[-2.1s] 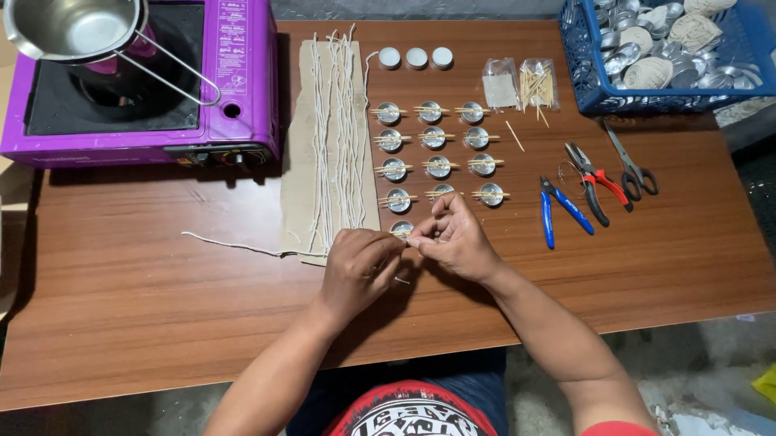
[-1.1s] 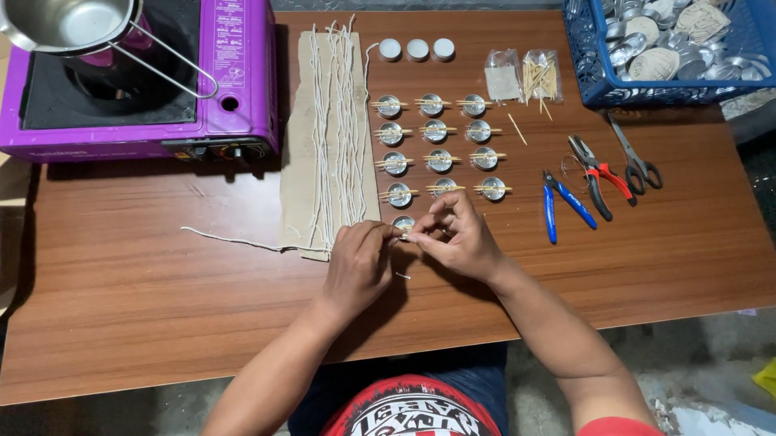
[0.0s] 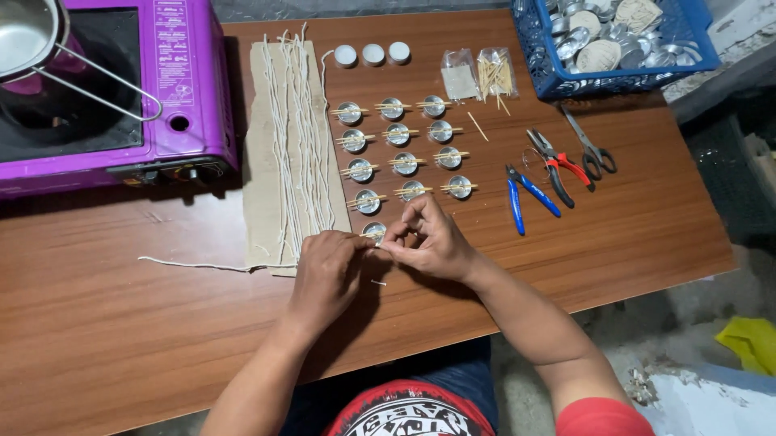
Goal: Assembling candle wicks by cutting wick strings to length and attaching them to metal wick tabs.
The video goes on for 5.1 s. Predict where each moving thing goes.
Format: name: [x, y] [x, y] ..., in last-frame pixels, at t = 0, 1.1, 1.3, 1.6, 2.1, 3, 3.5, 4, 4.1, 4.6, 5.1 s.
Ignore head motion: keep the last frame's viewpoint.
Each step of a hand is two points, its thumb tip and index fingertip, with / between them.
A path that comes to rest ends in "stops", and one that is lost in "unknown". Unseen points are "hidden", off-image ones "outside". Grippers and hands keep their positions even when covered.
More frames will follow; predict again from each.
red and black needle-nose pliers: [557, 161] [557, 161] [559, 160] [586, 143] [438, 203] [376, 245] [375, 244] [378, 242] [378, 242] [383, 245] [380, 249]
short wick with toothpick holder: [377, 245] [340, 225] [333, 225] [337, 220] [324, 224] [326, 213] [329, 217] [333, 217] [333, 217] [337, 217] [339, 217]
left hand: [369, 253]/[369, 249] [348, 236]/[342, 225] [346, 239]/[339, 223] [340, 230]/[340, 221] [340, 237]/[334, 220] [331, 222]/[322, 210] [334, 223]/[332, 210] [333, 222]/[332, 215] [333, 223]/[332, 215] [341, 230]/[338, 221] [341, 228]/[338, 222]
right hand: [385, 247]/[405, 222] [556, 180]/[576, 150] [552, 175]/[574, 148] [585, 155]/[615, 140] [434, 229]/[445, 141] [372, 278]/[367, 219] [371, 276]/[361, 216] [385, 271]/[373, 211] [385, 273]/[373, 212] [387, 269]/[372, 213] [385, 269]/[367, 223]

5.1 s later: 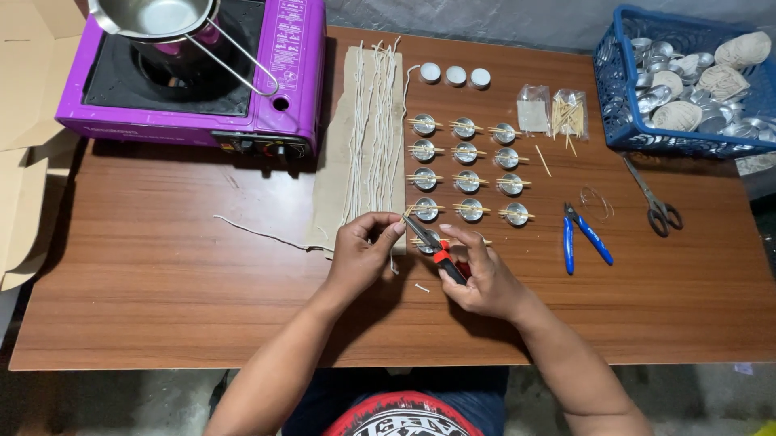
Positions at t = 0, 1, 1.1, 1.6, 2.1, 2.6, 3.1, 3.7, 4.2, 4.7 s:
short wick with toothpick holder: [405, 216] [405, 218] [405, 217] [405, 217] [403, 213] [404, 213] [403, 213] [405, 214] [405, 220] [410, 239]
left hand: [405, 226]/[402, 220] [399, 224]/[401, 222] [404, 226]/[403, 222] [404, 224]/[400, 217] [394, 221]/[395, 215] [394, 222]/[396, 220] [397, 222]/[397, 219] [402, 222]/[400, 216] [400, 230]/[399, 226] [405, 246]/[406, 247]
right hand: [438, 274]/[433, 226] [443, 272]/[436, 225] [443, 274]/[437, 231] [442, 271]/[443, 222] [444, 274]/[459, 211] [440, 277]/[457, 206] [441, 276]/[454, 206] [441, 273]/[446, 218] [441, 276]/[450, 212] [443, 280]/[446, 224]

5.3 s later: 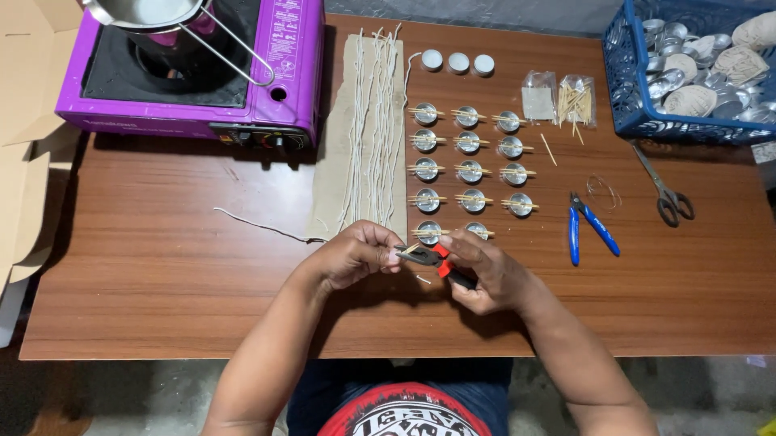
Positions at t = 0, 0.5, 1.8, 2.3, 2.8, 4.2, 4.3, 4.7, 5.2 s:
red and black needle-nose pliers: [444, 260] [444, 262] [443, 265] [442, 264] [444, 267] [443, 243] [441, 243] [440, 244] [441, 258]
short wick with toothpick holder: [409, 249] [410, 253] [413, 256] [412, 255] [411, 256] [409, 215] [407, 214] [409, 216] [412, 243]
left hand: [401, 260]/[402, 260] [402, 264]/[404, 262] [405, 266]/[408, 263] [404, 266]/[407, 264] [403, 267]/[407, 264] [412, 225]/[408, 222] [408, 225]/[407, 223] [404, 222]/[403, 220] [404, 253]/[405, 255]
right hand: [453, 278]/[439, 242] [453, 276]/[445, 241] [453, 280]/[438, 249] [455, 276]/[440, 244] [454, 282]/[434, 251] [452, 265]/[441, 218] [446, 268]/[437, 214] [449, 266]/[434, 221] [454, 278]/[438, 240]

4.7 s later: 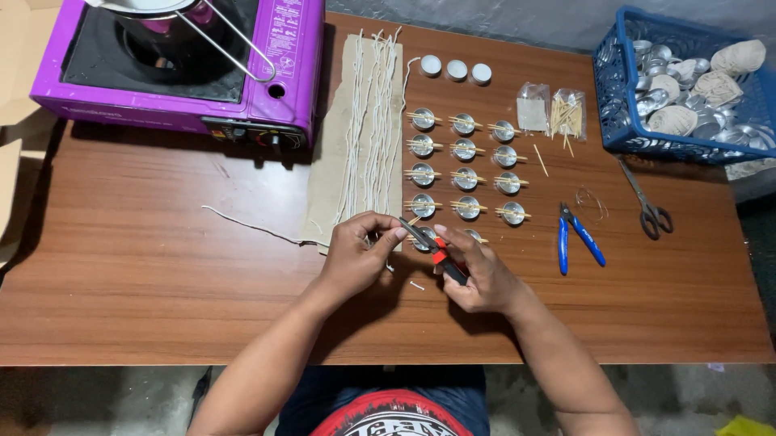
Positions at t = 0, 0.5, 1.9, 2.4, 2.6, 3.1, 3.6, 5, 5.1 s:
red and black needle-nose pliers: [439, 252] [440, 267] [443, 267] [443, 267] [445, 268] [444, 271] stops
short wick with toothpick holder: [410, 223] [411, 250] [414, 256] [414, 263] [416, 268] stops
left hand: [405, 229]/[403, 227] [403, 260]/[404, 262] [406, 267]/[409, 267] [406, 272]/[409, 269] [407, 276]/[410, 273] [409, 278]/[411, 274] [410, 278]/[412, 275] stops
right hand: [447, 274]/[435, 229] [452, 286]/[439, 248] [441, 283]/[452, 267] [435, 286]/[440, 283] [436, 287]/[441, 283] [437, 290]/[444, 287] [436, 294]/[442, 288] [434, 301]/[437, 291] [437, 300]/[440, 294]

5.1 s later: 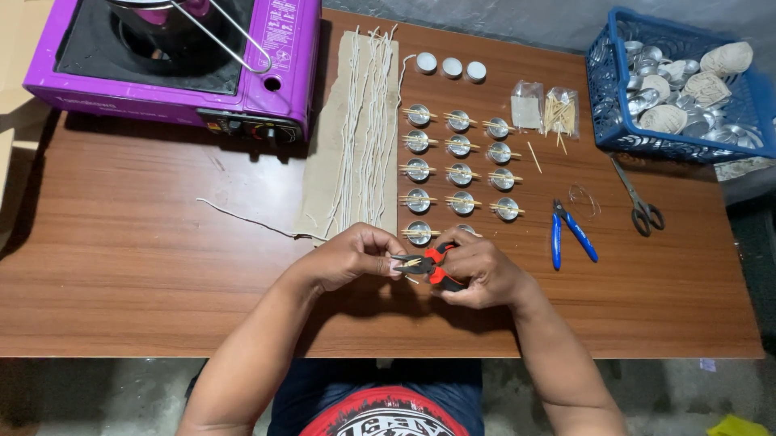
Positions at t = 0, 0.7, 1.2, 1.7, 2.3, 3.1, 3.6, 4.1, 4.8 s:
red and black needle-nose pliers: [435, 265] [434, 262] [434, 263] [435, 261] [436, 258] [437, 261] [439, 258] [439, 258] [435, 241]
short wick with toothpick holder: [409, 263] [408, 263] [409, 261] [410, 258] [407, 254] [410, 249] [407, 248] [407, 250] [408, 218]
left hand: [405, 274]/[406, 270] [405, 272]/[405, 270] [405, 271]/[406, 269] [405, 269]/[405, 266] [401, 265]/[406, 260] [400, 264]/[409, 253] [399, 262]/[406, 251] [400, 262]/[406, 255] [402, 226]/[399, 222]
right hand: [430, 290]/[433, 284] [426, 288]/[431, 279] [429, 289]/[431, 280] [430, 289]/[431, 281] [434, 292]/[428, 277] [437, 291]/[438, 286] [440, 286]/[453, 286] [443, 286]/[439, 280] [432, 273]/[435, 266]

